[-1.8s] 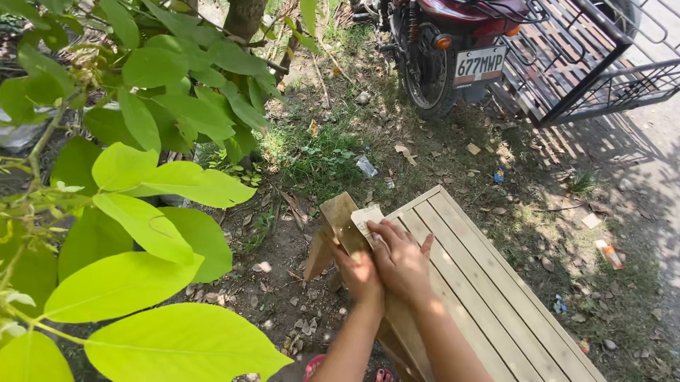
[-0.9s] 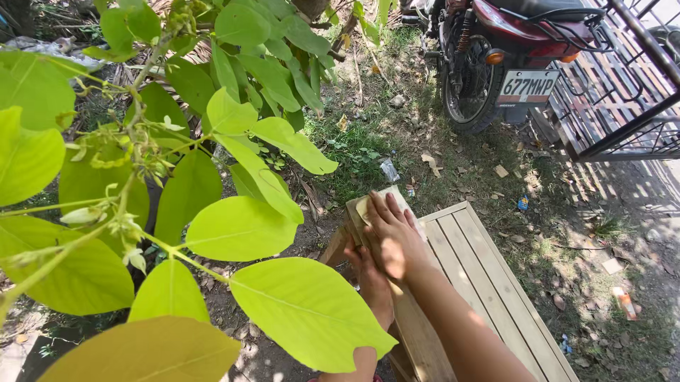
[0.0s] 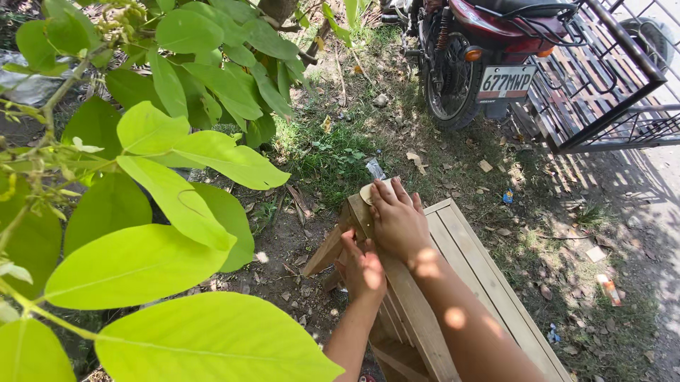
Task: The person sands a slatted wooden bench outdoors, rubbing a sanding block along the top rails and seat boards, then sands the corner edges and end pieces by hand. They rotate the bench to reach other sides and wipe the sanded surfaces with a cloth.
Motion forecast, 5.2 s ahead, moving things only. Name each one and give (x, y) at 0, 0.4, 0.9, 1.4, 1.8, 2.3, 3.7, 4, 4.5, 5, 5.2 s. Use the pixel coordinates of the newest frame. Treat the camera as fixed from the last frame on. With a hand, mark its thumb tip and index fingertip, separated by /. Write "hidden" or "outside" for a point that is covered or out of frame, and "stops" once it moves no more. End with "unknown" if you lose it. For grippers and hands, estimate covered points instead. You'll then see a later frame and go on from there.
sandpaper sheet, reddish with cream back: (380, 193) (384, 192) (388, 188) (385, 208) (389, 213) (384, 204) (398, 210) (395, 205) (395, 204) (394, 183) (420, 230)
left hand: (361, 212)/(350, 200) (381, 230)/(356, 208) (384, 235)/(359, 209) (371, 243)/(368, 222) (377, 232)/(378, 218) (376, 229)/(377, 213) (378, 230)/(372, 216) stops
right hand: (375, 217)/(376, 194) (379, 213)/(380, 191) (383, 214)/(384, 192) (369, 231)/(367, 204) (373, 231)/(370, 204) (371, 220)/(370, 197) (377, 220)/(378, 198) (379, 219)/(378, 196) (379, 214)/(379, 193) (386, 203)/(386, 184) (413, 251)/(410, 226)

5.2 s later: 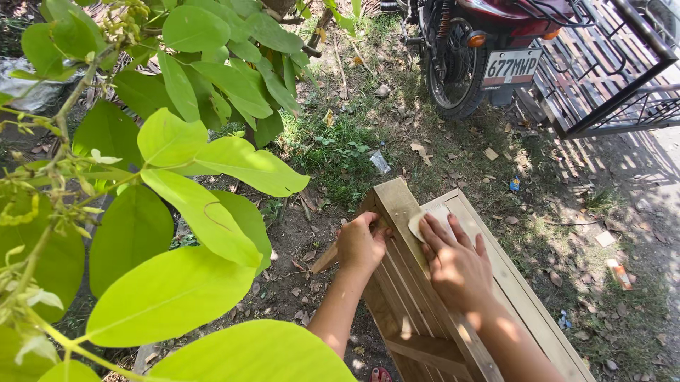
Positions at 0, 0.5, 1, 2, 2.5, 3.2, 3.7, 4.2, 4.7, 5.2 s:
sandpaper sheet, reddish with cream back: (430, 222) (436, 236) (417, 235) (425, 222) (408, 197) (414, 208) (417, 220) (420, 234) (447, 297) (479, 318)
left hand: (393, 220)/(382, 206) (396, 220)/(384, 206) (391, 223)/(380, 205) (397, 229)/(394, 205) (397, 227)/(384, 207) (393, 219)/(358, 191) (393, 222)/(359, 182) (391, 221)/(359, 181) (383, 220)/(354, 182) (444, 258)/(456, 221)
right hand: (424, 243)/(420, 219) (428, 256)/(421, 226) (400, 258)/(395, 228) (399, 239)/(394, 212) (392, 218)/(390, 195) (398, 224)/(395, 200) (400, 239)/(395, 211) (412, 263)/(403, 233) (430, 328)/(423, 291) (418, 338)/(454, 297)

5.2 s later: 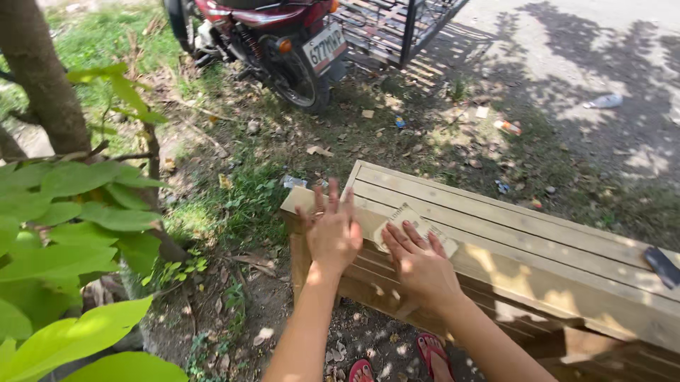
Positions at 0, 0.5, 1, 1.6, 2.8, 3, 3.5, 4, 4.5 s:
sandpaper sheet, reddish with cream back: (414, 233) (506, 285) outside (476, 240) outside outside outside outside outside
left hand: (355, 214)/(342, 182) (402, 213)/(396, 219) (405, 220)/(399, 221) (406, 204)/(402, 187) (430, 332)/(428, 309) (420, 340)/(420, 329) (406, 351)/(406, 342) outside/(434, 346) outside
right hand: (390, 285)/(388, 234) (467, 283)/(474, 258) (677, 335)/outside (447, 228)/(449, 239) (391, 381)/outside (382, 350)/(422, 381) (369, 360)/outside outside outside

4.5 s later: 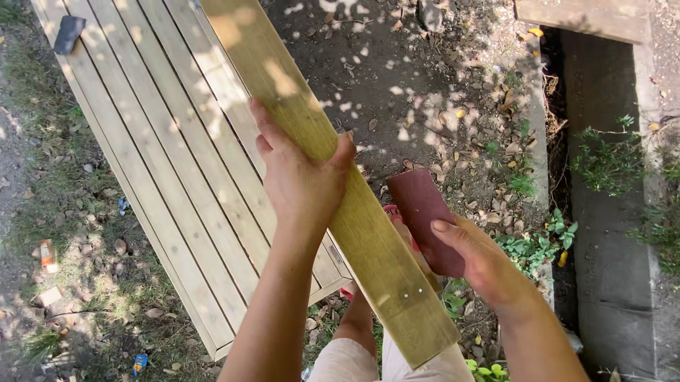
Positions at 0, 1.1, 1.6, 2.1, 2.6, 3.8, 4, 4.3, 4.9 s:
sandpaper sheet, reddish with cream back: (427, 219) (524, 253) outside (444, 364) (408, 361) (381, 319) (383, 312) (397, 342) (371, 339)
left hand: (345, 143)/(242, 105) (435, 250)/(416, 253) (434, 276)/(430, 270) (430, 281)/(408, 267) (411, 285)/(399, 269) (399, 306)/(415, 292) (399, 301)/(410, 294) (397, 319)/(395, 296) (395, 337)/(384, 319)
right hand: (435, 218)/(406, 213) (516, 261)/(516, 242) outside/(472, 372) outside/(447, 372) (380, 376)/(421, 353) (352, 362)/(370, 331) (384, 318)/(378, 301) (366, 366)/(387, 340) (375, 340)/(391, 326)

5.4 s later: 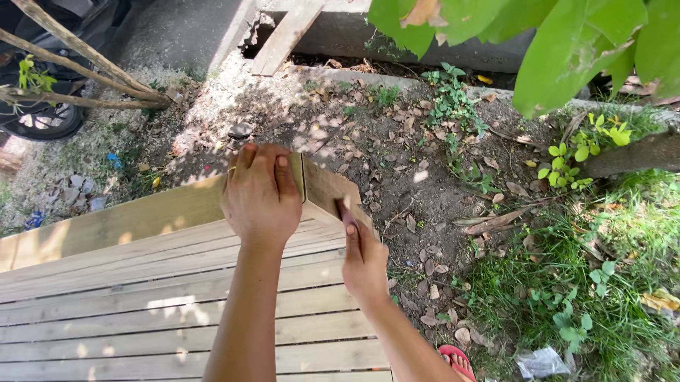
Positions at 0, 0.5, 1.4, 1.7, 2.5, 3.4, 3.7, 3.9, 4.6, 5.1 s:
sandpaper sheet, reddish with cream back: (347, 211) (315, 188) (346, 205) (321, 192) (371, 274) (417, 375) (517, 373) outside outside (391, 336)
slatted wooden bench with folding backrest: (186, 271) (186, 271) (186, 271) (186, 271) (193, 328) (229, 331) (262, 329) stops
left hand: (278, 159)/(283, 157) (277, 168)/(283, 166) (278, 166)/(286, 164) (278, 163)/(284, 164) (310, 352)/(311, 282) outside/(363, 361) (370, 379)/(307, 348) (371, 350)/(315, 321) (356, 293)/(330, 280) (344, 291)/(336, 286)
right hand: (346, 225)/(339, 212) (342, 225)/(332, 207) (344, 219)/(338, 198) (333, 222)/(325, 208) (360, 281)/(364, 262) (406, 372)/(409, 381) outside outside/(456, 381) outside/(391, 359) (387, 341)/(383, 318)

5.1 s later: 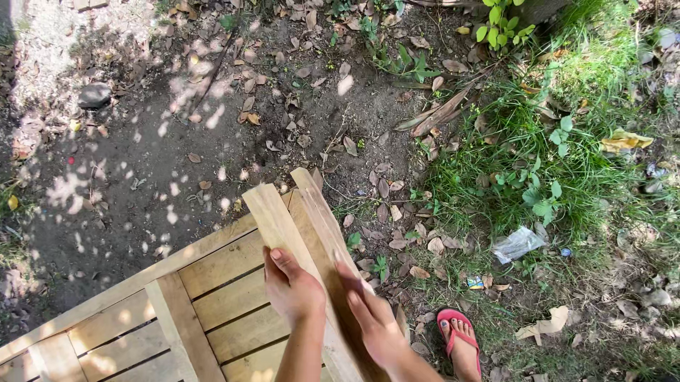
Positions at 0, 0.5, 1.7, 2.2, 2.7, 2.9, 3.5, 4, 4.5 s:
sandpaper sheet, reddish with cream back: (348, 277) (332, 246) (306, 186) (314, 212) (309, 193) (319, 220) (319, 221) (323, 231) (327, 221)
right hand: (345, 286)/(334, 260) (334, 264)/(322, 237) (306, 202)/(301, 207) (308, 214)/(299, 197) (302, 193)/(300, 202) (314, 218)/(307, 201) (320, 233)/(311, 220) (319, 234)/(314, 216) (317, 224)/(312, 209)

